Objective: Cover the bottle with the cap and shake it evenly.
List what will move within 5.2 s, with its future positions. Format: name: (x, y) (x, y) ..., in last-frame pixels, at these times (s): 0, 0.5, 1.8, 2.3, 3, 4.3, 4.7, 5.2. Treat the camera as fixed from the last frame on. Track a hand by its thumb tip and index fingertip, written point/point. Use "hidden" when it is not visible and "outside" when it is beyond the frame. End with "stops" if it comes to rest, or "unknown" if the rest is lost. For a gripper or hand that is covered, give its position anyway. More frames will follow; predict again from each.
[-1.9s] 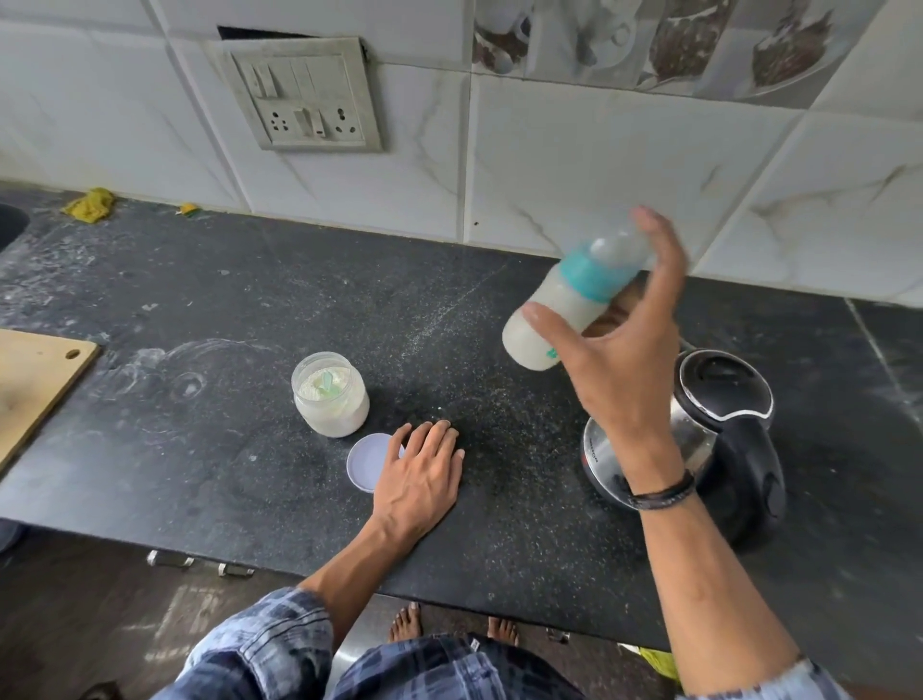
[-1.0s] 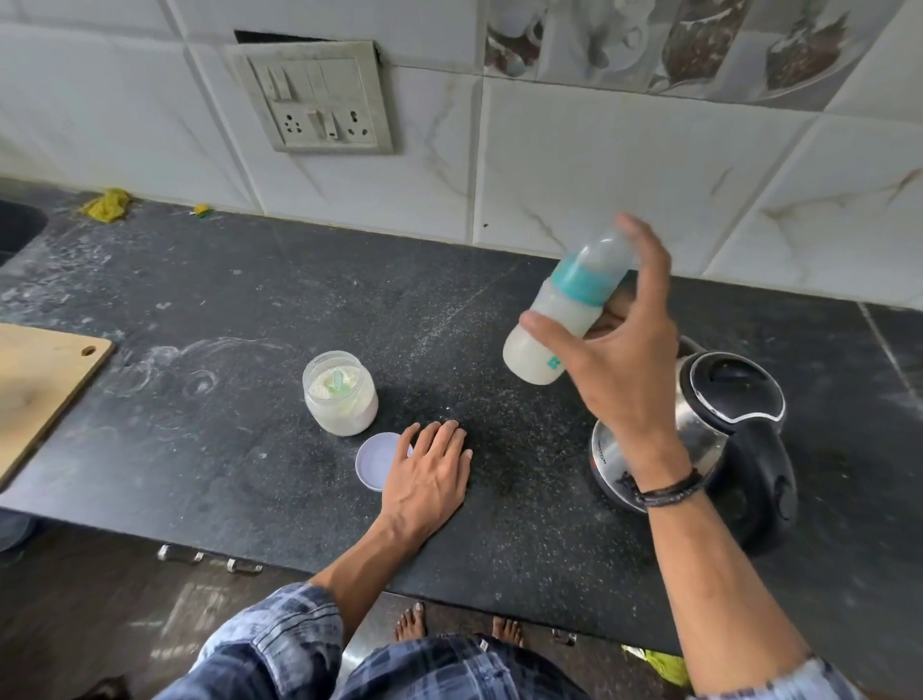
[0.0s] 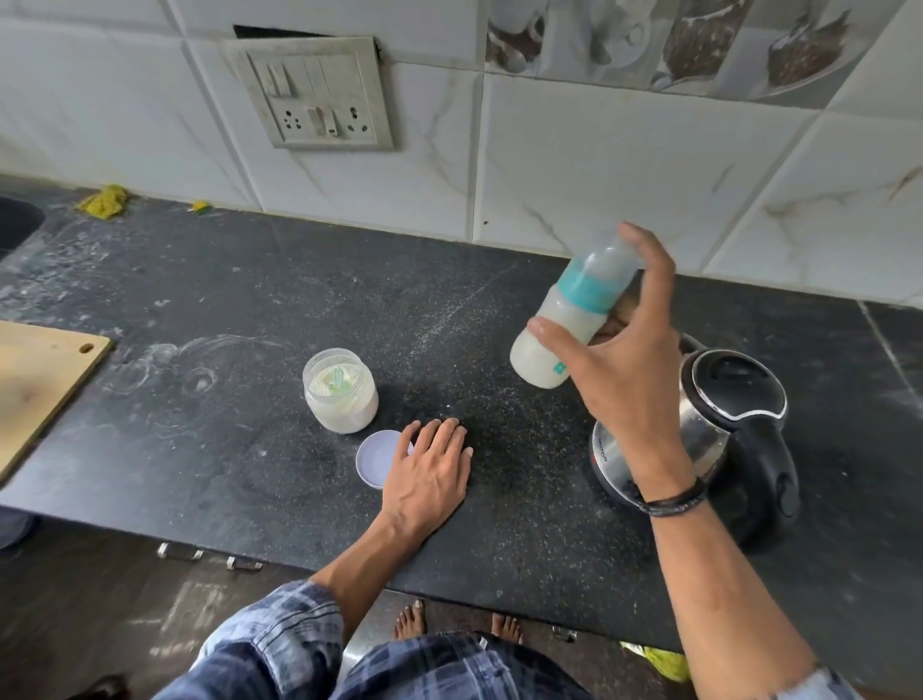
baby bottle with teal collar and clear cap: (575, 309) (661, 265) (608, 277) (556, 298) (568, 313) (546, 313) (567, 303) (594, 283)
right hand: (530, 321)/(629, 225) (585, 281)/(747, 226) (557, 281)/(684, 200) (522, 300)/(627, 215) (528, 322)/(632, 245) (508, 322)/(593, 236) (523, 312)/(634, 233) (541, 292)/(672, 217)

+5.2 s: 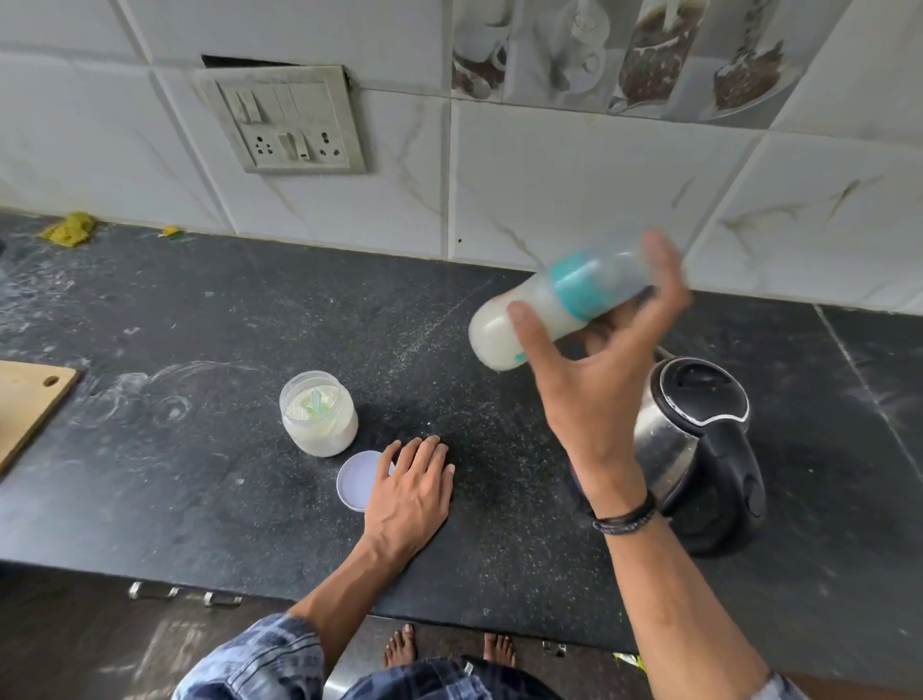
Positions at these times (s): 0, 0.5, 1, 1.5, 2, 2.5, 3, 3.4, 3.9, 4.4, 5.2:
baby bottle with teal collar and clear cap: (560, 300) (555, 305) (522, 330) (568, 293) (534, 322) (547, 305) (582, 295) (515, 327) (575, 303) (525, 338) (552, 324)
right hand: (510, 311)/(628, 237) (511, 316)/(627, 239) (490, 335)/(576, 249) (518, 306)/(637, 245) (497, 331)/(582, 251) (507, 309)/(613, 237) (534, 309)/(656, 256) (481, 332)/(571, 254) (525, 323)/(649, 264) (495, 348)/(573, 263) (510, 334)/(607, 263)

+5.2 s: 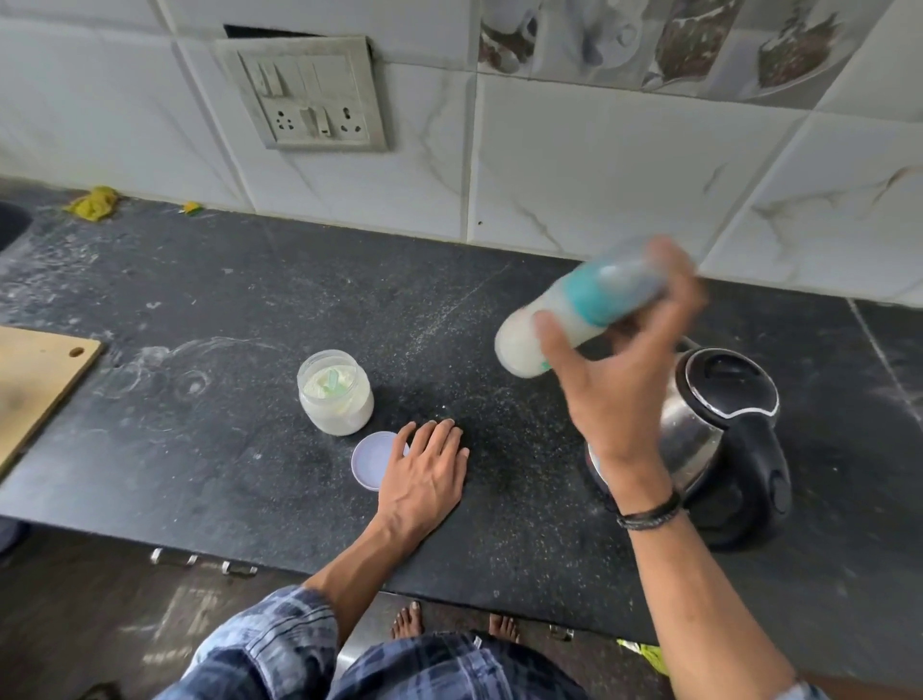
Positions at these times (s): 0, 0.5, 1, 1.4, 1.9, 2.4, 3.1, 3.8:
baby bottle with teal collar and clear cap: (578, 307) (581, 324) (528, 354) (542, 337) (526, 356) (572, 324) (529, 356) (493, 395)
right hand: (534, 317)/(640, 245) (542, 337)/(651, 277) (501, 364)/(567, 292) (509, 346)/(588, 281) (502, 362)/(569, 294) (536, 346)/(635, 290) (504, 372)/(575, 314) (476, 413)/(503, 353)

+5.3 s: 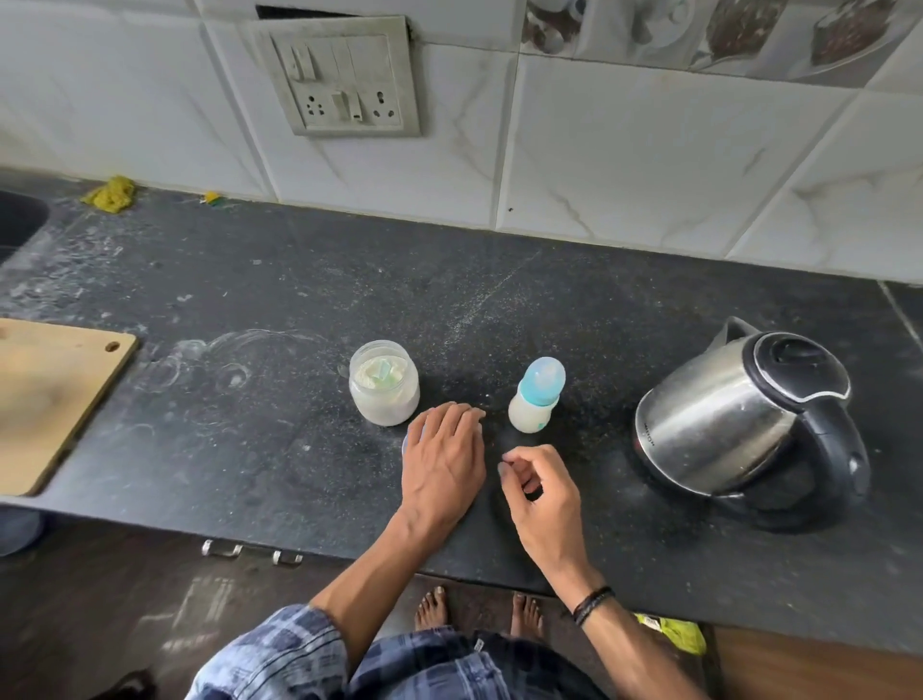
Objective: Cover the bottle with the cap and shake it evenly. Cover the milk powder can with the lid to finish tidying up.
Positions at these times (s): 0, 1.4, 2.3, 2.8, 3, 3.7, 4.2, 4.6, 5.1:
round lavender milk powder jar lid: hidden (420, 447) (420, 371) (389, 362) (381, 361) stops
left hand: (470, 427)/(475, 416) (384, 444)/(396, 440) (350, 412)/(335, 387) (401, 420)/(347, 353) (403, 419)/(363, 355) (399, 408)/(369, 352) stops
right hand: (504, 467)/(506, 459) (398, 486)/(423, 410) (394, 403)/(420, 338) (379, 393)/(370, 326) (379, 387)/(359, 325) (348, 396)/(371, 332) (360, 395)/(368, 333) (351, 393)/(375, 342) (349, 382)/(367, 319)

